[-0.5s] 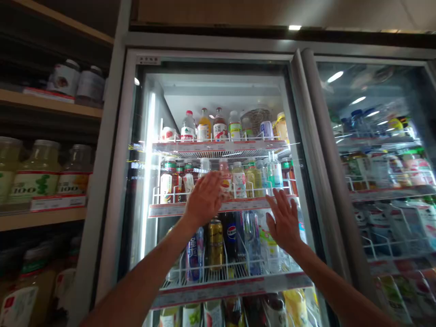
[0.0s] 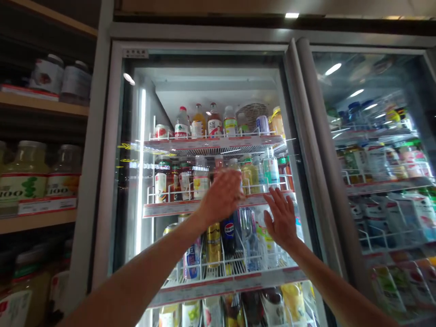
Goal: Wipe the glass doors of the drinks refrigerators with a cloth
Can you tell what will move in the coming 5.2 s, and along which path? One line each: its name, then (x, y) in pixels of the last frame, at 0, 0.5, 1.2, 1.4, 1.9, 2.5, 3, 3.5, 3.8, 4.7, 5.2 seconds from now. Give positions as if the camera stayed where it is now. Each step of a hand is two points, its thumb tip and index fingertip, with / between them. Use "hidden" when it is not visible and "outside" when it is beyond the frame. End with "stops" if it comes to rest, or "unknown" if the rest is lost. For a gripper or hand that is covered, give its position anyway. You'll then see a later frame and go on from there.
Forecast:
small whitish cloth: (234, 182) (252, 176) (299, 216) (275, 166) (255, 237) (205, 220) (177, 219) (166, 229) (180, 211) (278, 225) (266, 165)
left hand: (233, 192)/(237, 175) (256, 187)/(260, 172) (303, 220)/(306, 208) (285, 184)/(285, 167) (251, 238)/(260, 223) (204, 227)/(213, 208) (180, 233)/(186, 215) (172, 244)/(175, 224) (194, 231)/(195, 210) (274, 230)/(283, 217) (279, 183)/(278, 167)
right hand: (267, 211)/(265, 195) (287, 206)/(290, 186) (324, 196)/(329, 176) (319, 201)/(321, 182) (278, 213)/(277, 193) (249, 225)/(241, 207) (239, 229)/(230, 213) (239, 230)/(229, 214) (244, 232)/(236, 215) (297, 228)/(293, 208) (314, 224)/(313, 204)

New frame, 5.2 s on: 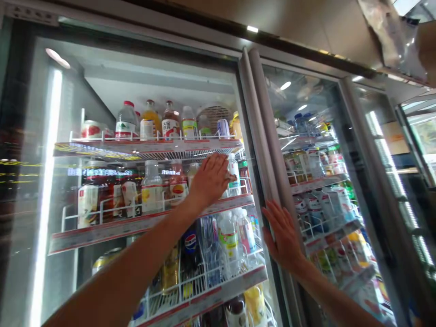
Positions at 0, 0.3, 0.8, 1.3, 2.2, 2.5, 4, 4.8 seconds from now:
small whitish cloth: (222, 171) (231, 202) (239, 194) (245, 184) (187, 231) (224, 206) (205, 260) (191, 227)
left hand: (234, 189)/(234, 172) (237, 213)/(231, 186) (154, 243)/(138, 214) (155, 245)/(135, 215) (153, 243)/(136, 216) (154, 244)/(138, 217) (147, 253)/(137, 229) (145, 259)/(136, 234)
right hand: (266, 227)/(263, 209) (246, 222)/(242, 200) (236, 197)/(239, 178) (234, 190)/(239, 171) (203, 226)/(197, 206) (221, 218)/(223, 197) (213, 261)/(205, 245) (196, 231)/(188, 212)

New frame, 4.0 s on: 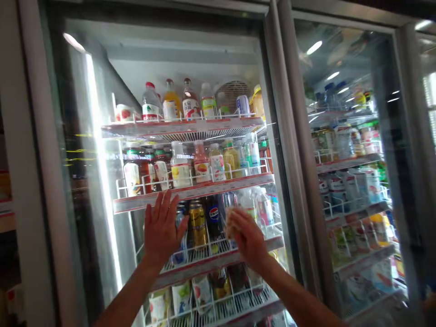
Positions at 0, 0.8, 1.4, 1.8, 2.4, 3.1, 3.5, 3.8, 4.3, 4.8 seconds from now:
small whitish cloth: (234, 223) (220, 197) (257, 182) (257, 199) (234, 217) (126, 251) (110, 261) (146, 276) (205, 200) (208, 236)
left hand: (186, 215)/(178, 196) (185, 219)/(178, 200) (176, 223)/(164, 204) (174, 236)/(165, 220) (173, 243)/(167, 225) (101, 317)/(76, 299) (76, 322)/(44, 306) (110, 284)/(86, 268) (153, 249)/(136, 235) (152, 249)/(136, 235)
right hand: (241, 225)/(234, 212) (224, 201)/(217, 185) (242, 200)/(246, 182) (247, 215)/(248, 198) (234, 227)/(222, 215) (137, 264)/(107, 258) (123, 279)/(95, 272) (159, 273)/(133, 269) (201, 230)/(194, 214) (218, 235)/(206, 223)

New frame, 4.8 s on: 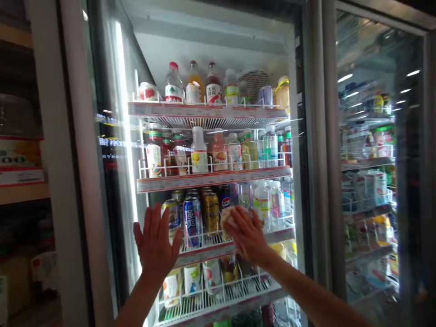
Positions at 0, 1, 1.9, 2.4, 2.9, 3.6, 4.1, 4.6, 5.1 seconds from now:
small whitish cloth: (232, 220) (260, 180) (283, 145) (269, 153) (249, 145) (211, 141) (188, 151) (184, 157) (214, 176)
left hand: (179, 227)/(168, 211) (208, 207)/(201, 188) (218, 176)/(213, 154) (273, 161)/(272, 141) (258, 153)/(256, 136) (220, 152)/(219, 135) (208, 158)/(200, 139) (200, 167)/(192, 146) (204, 184)/(210, 166)
right hand: (240, 220)/(231, 208) (263, 185)/(261, 168) (269, 157)/(273, 140) (287, 173)/(290, 158) (284, 175)/(282, 162) stops

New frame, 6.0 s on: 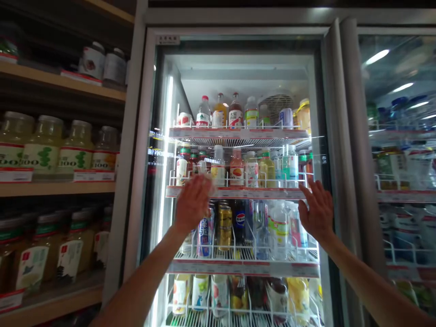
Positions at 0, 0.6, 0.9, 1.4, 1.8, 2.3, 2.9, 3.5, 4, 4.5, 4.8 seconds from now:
small whitish cloth: (203, 187) (244, 212) (216, 191) (216, 203) (220, 191) (237, 199) (198, 203) (218, 210) (221, 158) (248, 162) (227, 158)
left hand: (207, 197)/(211, 180) (230, 216)/(242, 203) (217, 200)/(219, 183) (212, 210)/(217, 194) (227, 204)/(232, 187) (233, 211)/(240, 195) (205, 220)/(208, 204) (216, 219)/(223, 203) (235, 175)/(233, 157) (242, 167)/(249, 152) (225, 164)/(228, 149)
right hand: (299, 200)/(300, 183) (299, 199)/(299, 184) (300, 200)/(300, 184) (301, 200)/(300, 184) (290, 203)/(293, 186) (295, 204)/(296, 187) stops

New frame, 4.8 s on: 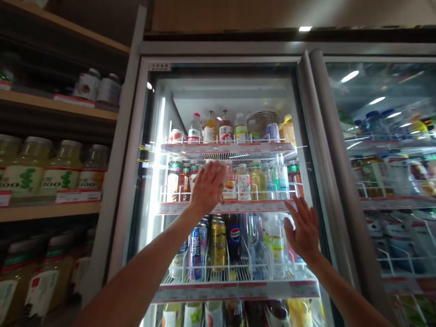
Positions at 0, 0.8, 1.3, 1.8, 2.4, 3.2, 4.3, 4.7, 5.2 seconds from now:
small whitish cloth: (217, 174) (208, 189) (184, 192) (207, 237) (209, 265) (237, 210) (264, 168) (252, 177) (285, 199)
left hand: (214, 179)/(217, 164) (204, 197)/(211, 182) (197, 206)/(192, 187) (200, 245)/(210, 231) (197, 270)/(206, 255) (238, 227)/(237, 205) (198, 220)/(185, 201) stops

